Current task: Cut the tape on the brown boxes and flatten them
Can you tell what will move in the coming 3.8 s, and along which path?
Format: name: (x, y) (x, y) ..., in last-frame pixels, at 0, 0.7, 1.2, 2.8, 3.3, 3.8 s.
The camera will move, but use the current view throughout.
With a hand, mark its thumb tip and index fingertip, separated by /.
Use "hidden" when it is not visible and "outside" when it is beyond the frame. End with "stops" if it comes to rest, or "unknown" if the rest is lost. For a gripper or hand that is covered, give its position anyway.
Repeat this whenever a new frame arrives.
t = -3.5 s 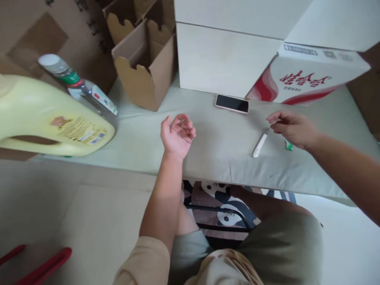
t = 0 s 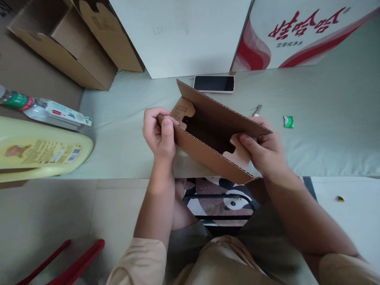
small taped brown cardboard box: (213, 135) (213, 132) (213, 134) (203, 99) (221, 111) (220, 119)
left hand: (162, 115)/(164, 116) (178, 116)/(168, 100) (183, 117)/(175, 103) (166, 107)/(186, 113) (189, 116)/(195, 128) (190, 122)/(187, 120)
right hand: (238, 135)/(238, 125) (251, 135)/(239, 124) unknown

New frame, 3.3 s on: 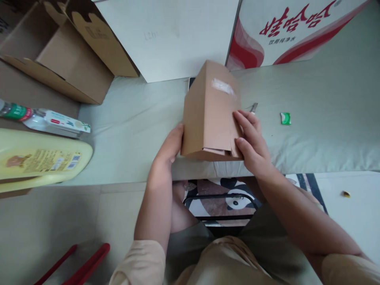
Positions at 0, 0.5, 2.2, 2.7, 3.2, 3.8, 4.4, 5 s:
small taped brown cardboard box: (212, 113) (210, 122) (209, 134) (208, 133) (208, 135) stops
white utility knife: (253, 110) (253, 110) (243, 135) (231, 135) (233, 137) (239, 136) (237, 134) (237, 138)
left hand: (184, 118)/(191, 130) (186, 124)/(183, 122) (190, 126)/(194, 110) (191, 126)/(195, 110) (188, 130)/(196, 114) stops
right hand: (235, 141)/(231, 113) (226, 150)/(215, 130) (240, 145)/(238, 134) (235, 148)/(224, 148) (239, 149)/(230, 148) (247, 148)/(234, 147) (241, 147)/(223, 128) (240, 151)/(222, 136)

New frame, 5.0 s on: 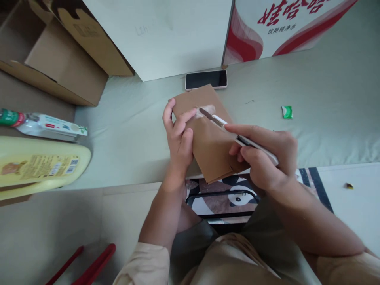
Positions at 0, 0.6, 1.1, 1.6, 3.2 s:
small taped brown cardboard box: (209, 135) (209, 133) (210, 133) (203, 130) (194, 115)
white utility knife: (237, 135) (234, 134) (241, 139) (277, 93) (254, 101)
left hand: (189, 130)/(195, 112) (189, 128)/(195, 111) (189, 129)/(193, 111) (177, 130)/(179, 110) (148, 118)/(155, 118)
right hand: (242, 148)/(222, 133) (236, 145)/(218, 129) (250, 150)/(228, 134) (271, 127)/(264, 106) (223, 141)/(228, 124)

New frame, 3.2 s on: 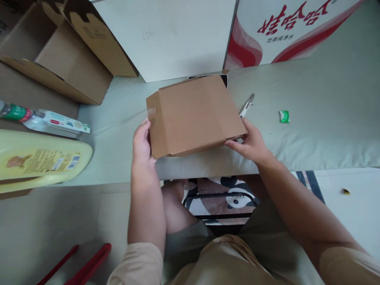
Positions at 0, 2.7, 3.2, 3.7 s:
small taped brown cardboard box: (195, 116) hidden hidden (207, 117)
right hand: (221, 142)/(227, 126) (285, 107)/(272, 120) unknown

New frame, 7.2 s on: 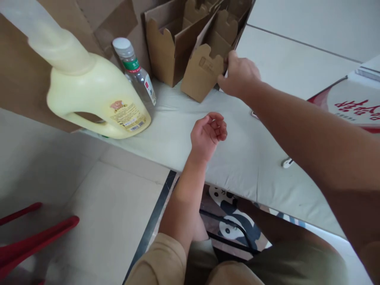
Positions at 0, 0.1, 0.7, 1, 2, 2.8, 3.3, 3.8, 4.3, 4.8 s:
small taped brown cardboard box: (211, 54) (211, 64) (286, 148) (290, 149) (284, 155) (265, 132) (282, 116) (285, 128) (288, 143) (274, 148)
left hand: (208, 110)/(219, 121) (200, 115)/(209, 126) (248, 115)/(254, 115) (258, 114)/(265, 119) (277, 129)/(264, 118) (231, 114)/(237, 110) (248, 113)/(246, 128) (247, 128)/(248, 137) (259, 152)/(257, 156) (280, 144)/(275, 131)
right hand: (216, 82)/(221, 69) (225, 88)/(232, 81) (347, 176)/(349, 157) (366, 168)/(324, 152) (349, 175)/(320, 171) (307, 162)/(293, 155) (308, 173)/(306, 145) (311, 170)/(320, 147) (330, 168)/(322, 151) (320, 164)/(294, 152)

